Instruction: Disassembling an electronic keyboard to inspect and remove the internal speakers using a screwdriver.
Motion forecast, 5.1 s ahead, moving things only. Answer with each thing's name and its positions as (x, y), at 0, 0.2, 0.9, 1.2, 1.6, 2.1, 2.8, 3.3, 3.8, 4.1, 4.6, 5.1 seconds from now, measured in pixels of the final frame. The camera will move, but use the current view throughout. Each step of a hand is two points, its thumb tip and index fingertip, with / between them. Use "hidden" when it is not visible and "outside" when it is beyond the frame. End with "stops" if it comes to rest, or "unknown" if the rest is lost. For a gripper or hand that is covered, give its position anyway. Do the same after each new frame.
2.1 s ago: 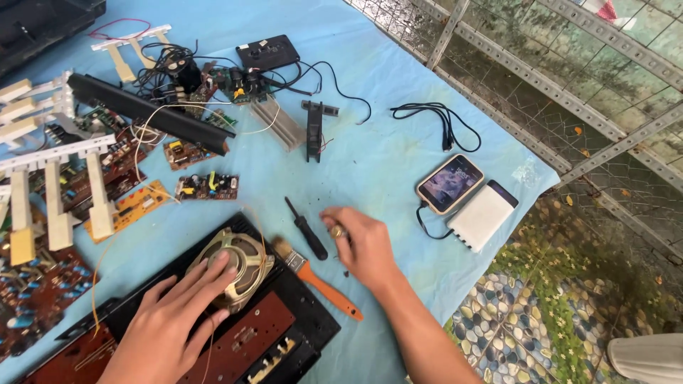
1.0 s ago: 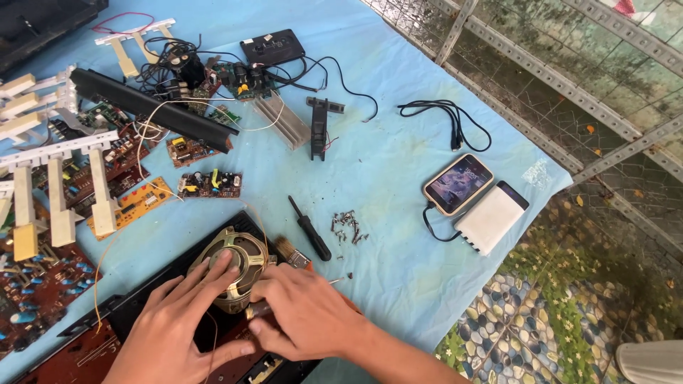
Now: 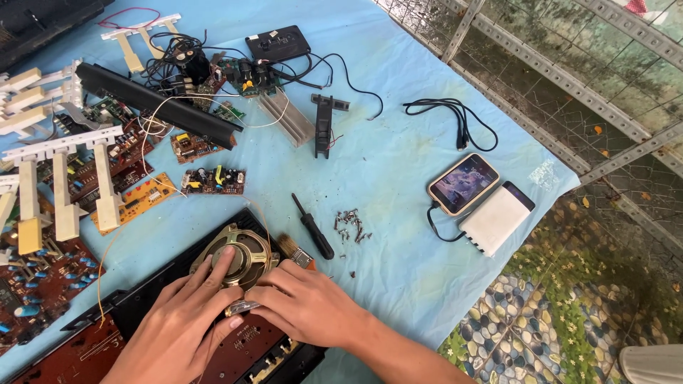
clear-handled screwdriver with brass cap: (243, 306) (242, 306) (307, 259) (315, 254) (278, 289) (236, 309) (232, 294) (225, 306) (135, 264) (144, 256) (144, 260) (155, 256)
left hand: (240, 320)/(245, 294) (238, 320)/(241, 294) (235, 328)/(231, 277) (187, 383)/(177, 330) outside/(181, 356) outside/(173, 356) outside/(175, 355) outside/(177, 356) outside/(180, 360) outside/(176, 362) outside/(177, 361) outside/(176, 363)
right hand: (253, 310)/(251, 294) (253, 308)/(252, 293) (298, 261)/(292, 241) (308, 254)/(311, 247) (269, 289)/(283, 288) (231, 317)/(243, 294) (233, 309)/(245, 276) (226, 303)/(238, 294) (133, 268)/(126, 241) (142, 262)/(142, 234) (145, 261)/(143, 234) (154, 255)/(153, 230)

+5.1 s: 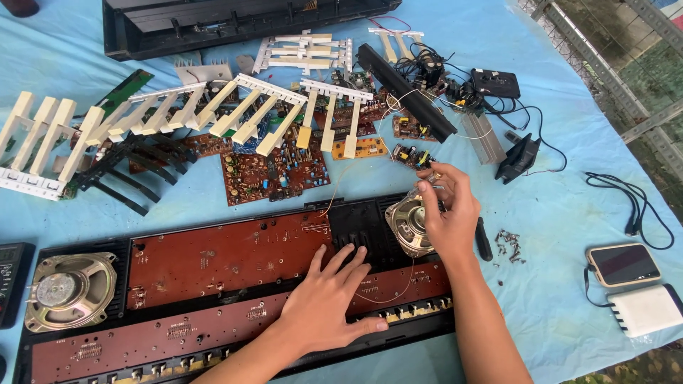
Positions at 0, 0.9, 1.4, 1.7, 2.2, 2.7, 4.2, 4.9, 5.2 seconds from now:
clear-handled screwdriver with brass cap: (423, 186) (429, 186) (426, 192) (413, 212) (426, 205) (446, 199) stops
left hand: (387, 326)/(368, 265) (389, 211)/(388, 206) (374, 212)/(368, 217) (364, 220)/(359, 230) (364, 224)/(373, 222) (367, 221)/(376, 216) (380, 208)/(387, 203) (374, 212)/(371, 223) (373, 208)/(371, 218)
right hand: (424, 184)/(432, 168) (446, 179)/(461, 163) (446, 186)/(458, 169) (418, 211)/(436, 194) (428, 204)/(438, 189) (446, 194)/(459, 187) (465, 196)/(477, 188) stops

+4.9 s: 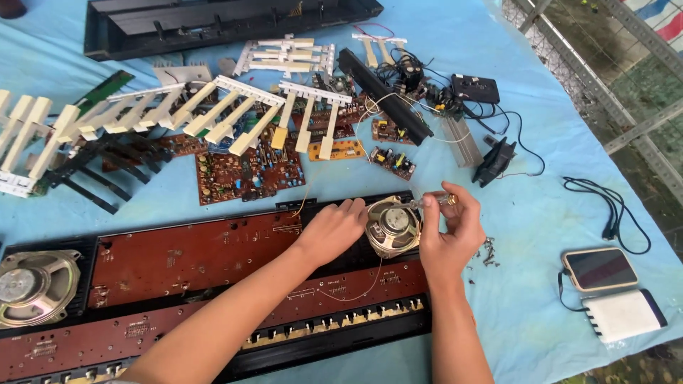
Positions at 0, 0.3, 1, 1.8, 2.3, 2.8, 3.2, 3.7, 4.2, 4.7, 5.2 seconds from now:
clear-handled screwdriver with brass cap: (418, 204) (420, 203) (421, 204) (422, 206) (421, 206) (409, 203) (406, 203) (406, 202) (416, 207) (420, 210) (405, 201)
left hand: (352, 214)/(349, 225) (352, 210)/(349, 220) (358, 208)/(349, 216) (352, 208)/(348, 218) (349, 218)/(356, 219) (341, 218)/(367, 213) (350, 221)/(361, 218) (346, 225)/(355, 225) (359, 218)/(348, 222) (360, 216)/(353, 222) (357, 221)/(360, 222)
right hand: (433, 195)/(445, 187) (432, 197)/(446, 188) (433, 199)/(449, 189) (432, 201)/(449, 191) (434, 194)/(451, 187) (423, 198)/(436, 183) (418, 193)/(434, 186) (415, 194)/(432, 184) (429, 203)/(444, 187) (431, 201)/(458, 191) (414, 196)/(427, 188)

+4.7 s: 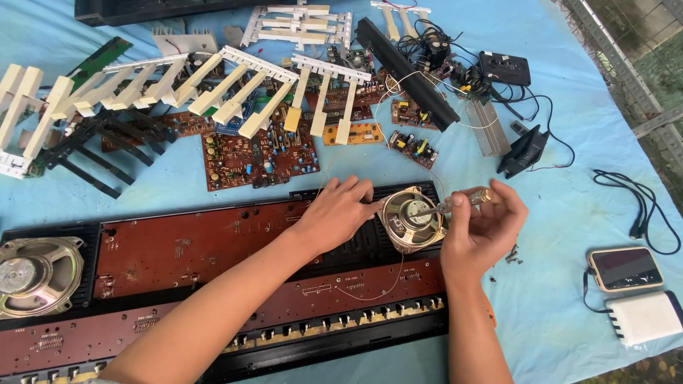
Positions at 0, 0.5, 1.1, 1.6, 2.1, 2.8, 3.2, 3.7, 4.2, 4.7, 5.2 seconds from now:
clear-handled screwdriver with brass cap: (448, 206) (432, 195) (427, 194) (428, 193) (418, 198) (400, 197) (380, 204) (397, 192) (401, 192) (407, 188) (397, 194)
right hand: (461, 196)/(493, 187) (442, 190)/(458, 182) (438, 189)/(450, 184) (441, 189)/(451, 182) (418, 196)/(427, 191) (405, 187)/(412, 180) (391, 198)/(386, 184) (399, 200)/(399, 184) (408, 196)/(416, 177) (413, 195)/(405, 178) (402, 197)/(408, 180)

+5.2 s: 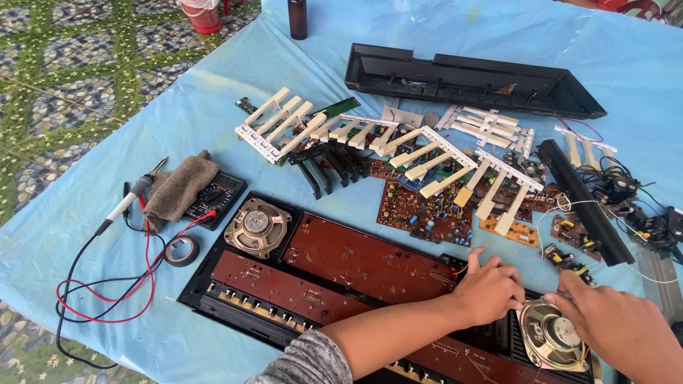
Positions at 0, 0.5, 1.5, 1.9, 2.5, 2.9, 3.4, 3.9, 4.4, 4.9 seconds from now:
left hand: (516, 305)/(517, 311) (512, 306)/(514, 312) (538, 298)/(513, 304) (542, 298)/(527, 305) (501, 307)/(517, 310) (521, 311)/(515, 314) (520, 315)/(516, 305) (519, 311)/(516, 310) stops
right hand: (552, 307)/(563, 294) (551, 307)/(562, 308) (567, 303)/(561, 295) (563, 305)/(559, 295) (547, 302)/(568, 311) (550, 298)/(571, 306) (543, 295)/(566, 307) (542, 306)/(551, 308) (553, 299)/(562, 297) (560, 298)/(562, 298)

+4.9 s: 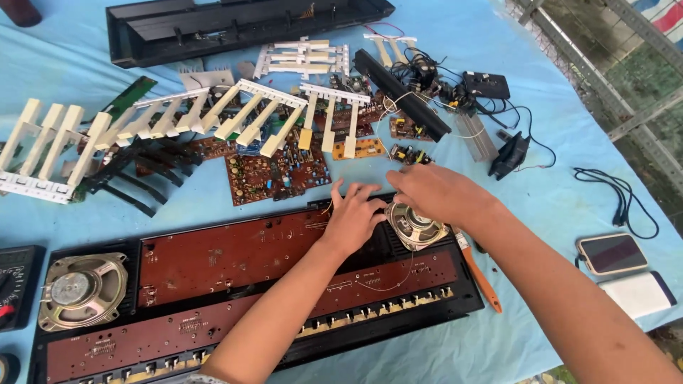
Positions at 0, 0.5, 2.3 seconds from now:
right hand: (398, 195)/(402, 193) (391, 197)/(396, 190) (541, 281)/(545, 272)

